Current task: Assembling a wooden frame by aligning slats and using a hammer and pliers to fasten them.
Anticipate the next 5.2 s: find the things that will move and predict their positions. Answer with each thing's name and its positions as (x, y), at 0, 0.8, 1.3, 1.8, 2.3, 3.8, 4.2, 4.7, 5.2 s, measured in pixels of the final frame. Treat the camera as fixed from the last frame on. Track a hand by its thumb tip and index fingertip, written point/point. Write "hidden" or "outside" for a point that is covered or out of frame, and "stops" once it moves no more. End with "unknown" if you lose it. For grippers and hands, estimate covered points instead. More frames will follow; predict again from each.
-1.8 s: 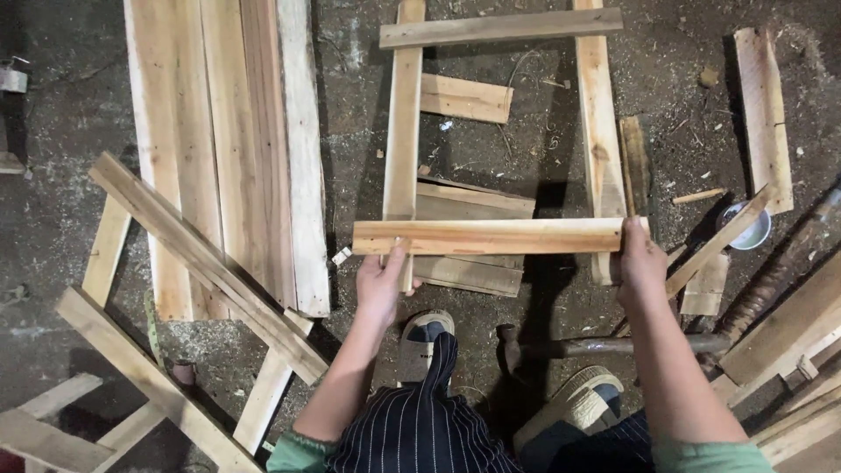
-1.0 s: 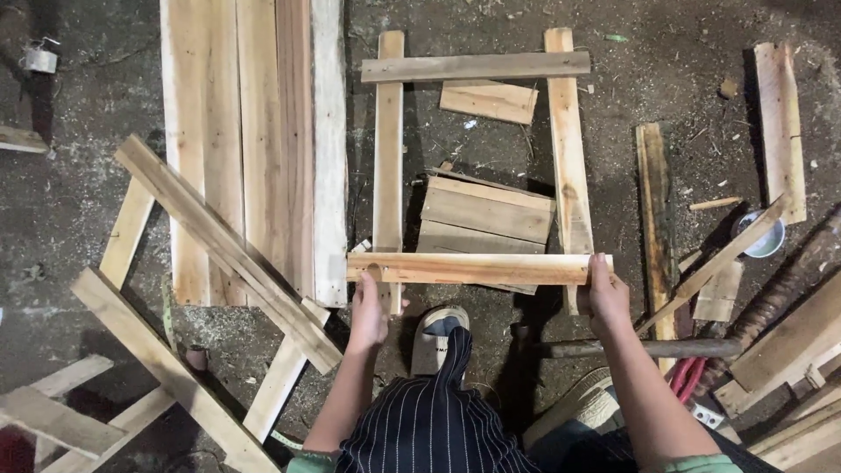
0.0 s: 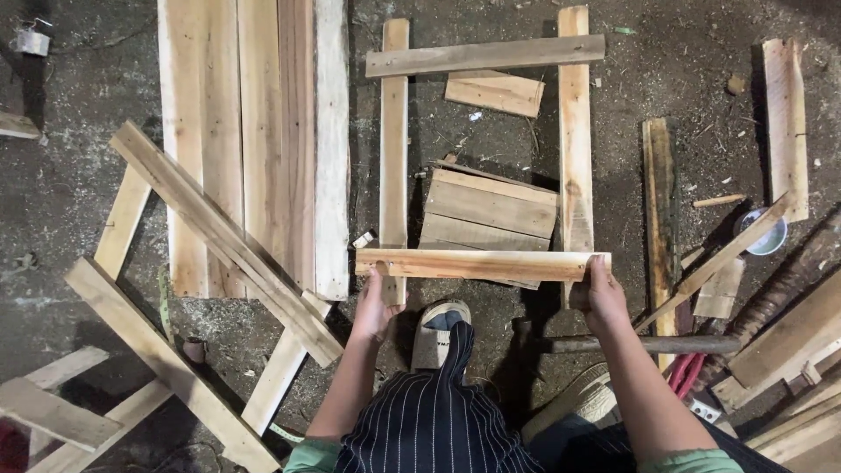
wooden frame with orange and grey crossbars: (485, 159) (482, 160) (482, 160) (484, 163) (490, 156) (509, 152) (512, 175) (497, 169) (477, 174)
left hand: (371, 265)/(386, 272) (373, 236)/(366, 265) (364, 238)/(398, 256) (374, 249)/(388, 267) (369, 263)/(382, 275) (390, 272)/(395, 286) (408, 277)/(408, 288) (387, 268)/(399, 283) (376, 270)/(390, 286)
right hand: (599, 259)/(587, 271) (600, 254)/(599, 264) (612, 247)/(596, 258) (609, 255)/(597, 270) (615, 254)/(599, 276) (642, 265)/(623, 272) (638, 273)/(618, 294) (628, 264)/(611, 283) (614, 259)/(598, 277)

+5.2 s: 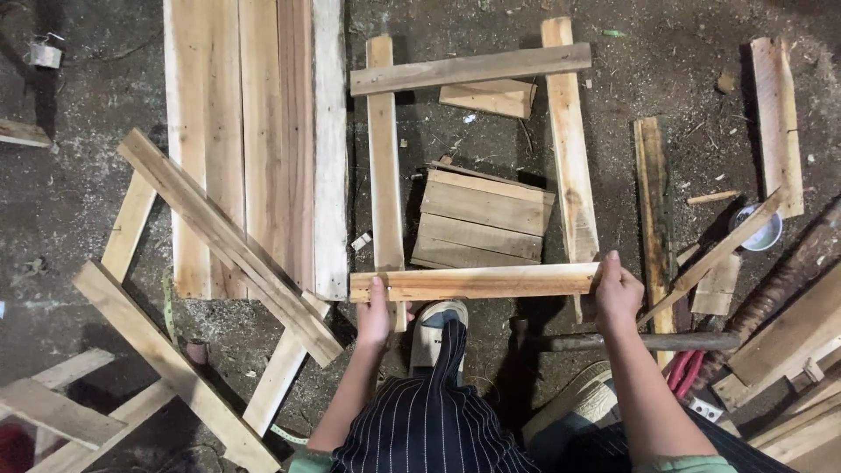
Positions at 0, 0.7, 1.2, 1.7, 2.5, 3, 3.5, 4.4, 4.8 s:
wooden frame with orange and grey crossbars: (473, 175) (440, 187) (443, 187) (444, 189) (443, 186) (442, 189) (434, 183) (425, 148) (425, 149)
left hand: (373, 270)/(387, 286) (350, 287)/(363, 301) (348, 279)/(367, 292) (330, 276)/(375, 287) (334, 275)/(373, 285) (332, 278)/(375, 285) (335, 285)/(348, 305) (323, 249)/(344, 265) (321, 248)/(346, 260)
right hand: (611, 257)/(596, 275) (575, 253)/(563, 270) (578, 263)/(567, 268) (578, 259)/(572, 267) (576, 256)/(564, 272) (580, 255)/(562, 270) (582, 244)/(564, 256) (572, 206)/(559, 218) (563, 211)/(549, 226)

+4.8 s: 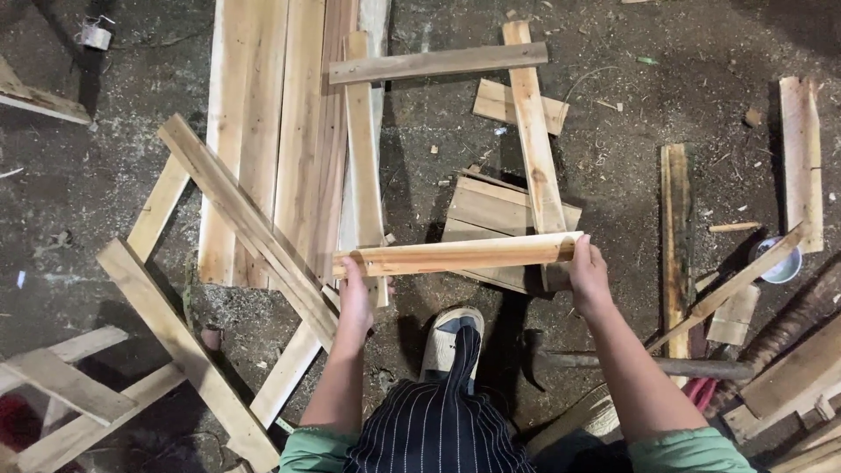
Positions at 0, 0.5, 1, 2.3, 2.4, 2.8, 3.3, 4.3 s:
left hand: (338, 248)/(360, 264) (337, 247)/(372, 256) (343, 243)/(353, 266) (367, 269)/(360, 274) (368, 265)/(358, 267) (405, 234)/(435, 236) (387, 243)/(463, 205) (503, 352)/(510, 263)
right hand: (578, 232)/(563, 246) (575, 236)/(567, 248) (563, 251)/(573, 253) (563, 267)/(583, 257) (566, 265)/(585, 255) (491, 254)/(496, 211) (454, 296)/(458, 243) (522, 259)/(458, 262)

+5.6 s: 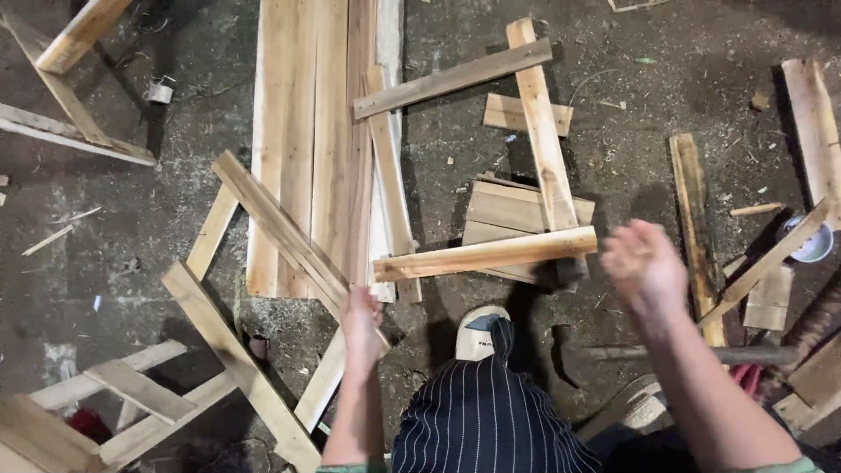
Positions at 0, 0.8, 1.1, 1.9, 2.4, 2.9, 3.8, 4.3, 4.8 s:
pale wooden frame with wide slats: (272, 310) (272, 310) (272, 310) (272, 310) (272, 310) (272, 310) (272, 310) (259, 285) (251, 287)
left hand: (362, 288)/(371, 287) (384, 295)/(391, 303) (383, 295)/(383, 308) (379, 297)/(389, 304) (382, 293)/(391, 302) (364, 298)/(375, 301) (382, 281)/(382, 290) (365, 292)/(338, 297) (361, 293)/(333, 304)
right hand: (645, 232)/(630, 230) (584, 273)/(605, 261) (585, 276)/(606, 263) (592, 299)/(606, 281) (591, 305)/(603, 288) outside (758, 404)/(759, 393) unknown

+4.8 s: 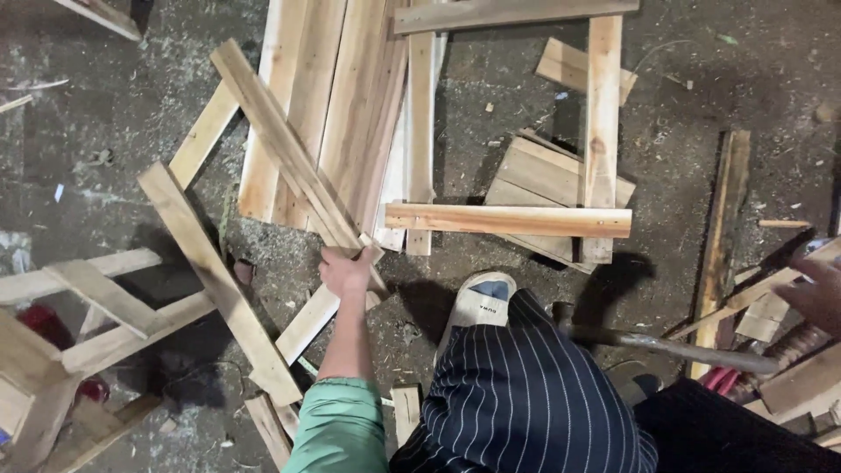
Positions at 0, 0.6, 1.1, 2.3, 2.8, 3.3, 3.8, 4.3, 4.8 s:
wooden frame with orange and grey crossbars: (513, 116) (513, 126) (526, 124) hidden hidden (699, 127) (645, 142) (763, 221) (802, 206)
pale wooden frame with wide slats: (260, 226) (249, 224) (264, 212) (426, 127) (503, 134) (501, 122) (498, 139) (502, 141) (506, 144)
left hand: (371, 248)/(339, 254) (336, 260)/(302, 259) (336, 243)/(301, 233) (530, 219)/(475, 178) (597, 228)/(551, 196) (345, 244)/(341, 242) (342, 253)/(367, 263) (365, 257)/(380, 267) (357, 264)/(398, 269)
right hand: (780, 291)/(791, 264) (587, 198)/(618, 186) (595, 189)/(622, 186) unknown

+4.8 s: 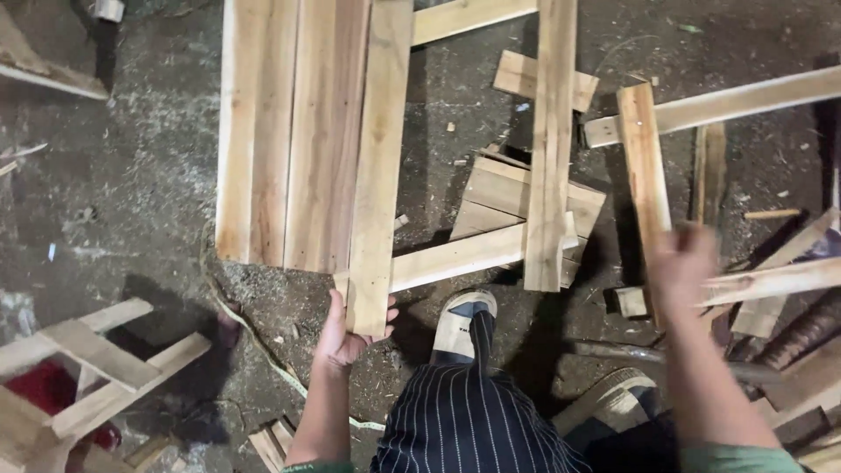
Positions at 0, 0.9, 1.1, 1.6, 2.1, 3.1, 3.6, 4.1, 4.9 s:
wooden frame with orange and grey crossbars: (749, 191) (749, 191) (749, 191) (749, 191) (749, 191) (750, 189) (661, 159) (573, 129) (469, 138)
pale wooden frame with wide slats: (467, 142) (458, 134) (461, 123) (456, 139) (467, 140) (470, 138) (450, 136) stops
left hand: (332, 289)/(376, 283) (343, 310)/(357, 301) (353, 303)/(363, 292) (369, 284)/(381, 291) (374, 279)/(379, 289) (361, 295)/(368, 297) (340, 283)/(336, 284) (284, 195)/(329, 185) (344, 244)/(361, 252)
right hand: (662, 239)/(689, 237) (530, 277)/(587, 232) (534, 276)/(590, 225) (535, 279)/(579, 234) (576, 264)/(601, 244) (739, 272)/(738, 269) unknown

